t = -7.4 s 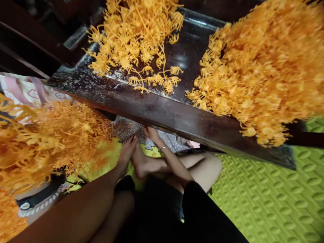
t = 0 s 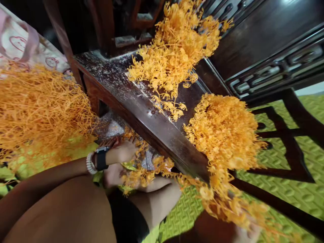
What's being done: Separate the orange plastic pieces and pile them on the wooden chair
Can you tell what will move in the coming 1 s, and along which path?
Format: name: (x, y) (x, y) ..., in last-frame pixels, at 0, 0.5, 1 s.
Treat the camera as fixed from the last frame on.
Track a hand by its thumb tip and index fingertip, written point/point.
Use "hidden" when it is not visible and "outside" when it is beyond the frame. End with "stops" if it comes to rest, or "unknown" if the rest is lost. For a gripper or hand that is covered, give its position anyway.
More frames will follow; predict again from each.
left hand: (135, 154)/(139, 148) (139, 165)/(150, 162) (157, 160)/(176, 145)

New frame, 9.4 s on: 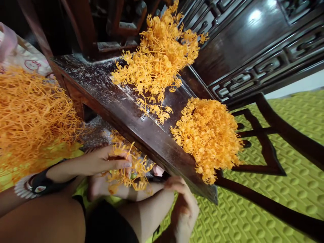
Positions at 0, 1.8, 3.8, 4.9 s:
orange plastic flower sprig: (129, 172) (114, 187) hidden (113, 211)
left hand: (130, 163)/(128, 174) (121, 165)/(113, 182) unknown
right hand: (183, 211)/(164, 189) (229, 162)/(210, 168) (218, 123)/(217, 125) (172, 208)/(173, 206)

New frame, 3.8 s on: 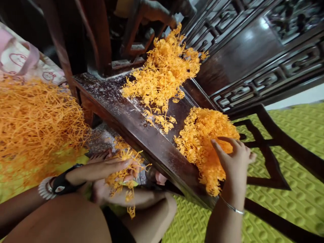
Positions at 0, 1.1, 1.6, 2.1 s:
orange plastic flower sprig: hidden (122, 221) (120, 197) (119, 179)
right hand: (218, 136)/(217, 137) (177, 219)/(178, 217) unknown

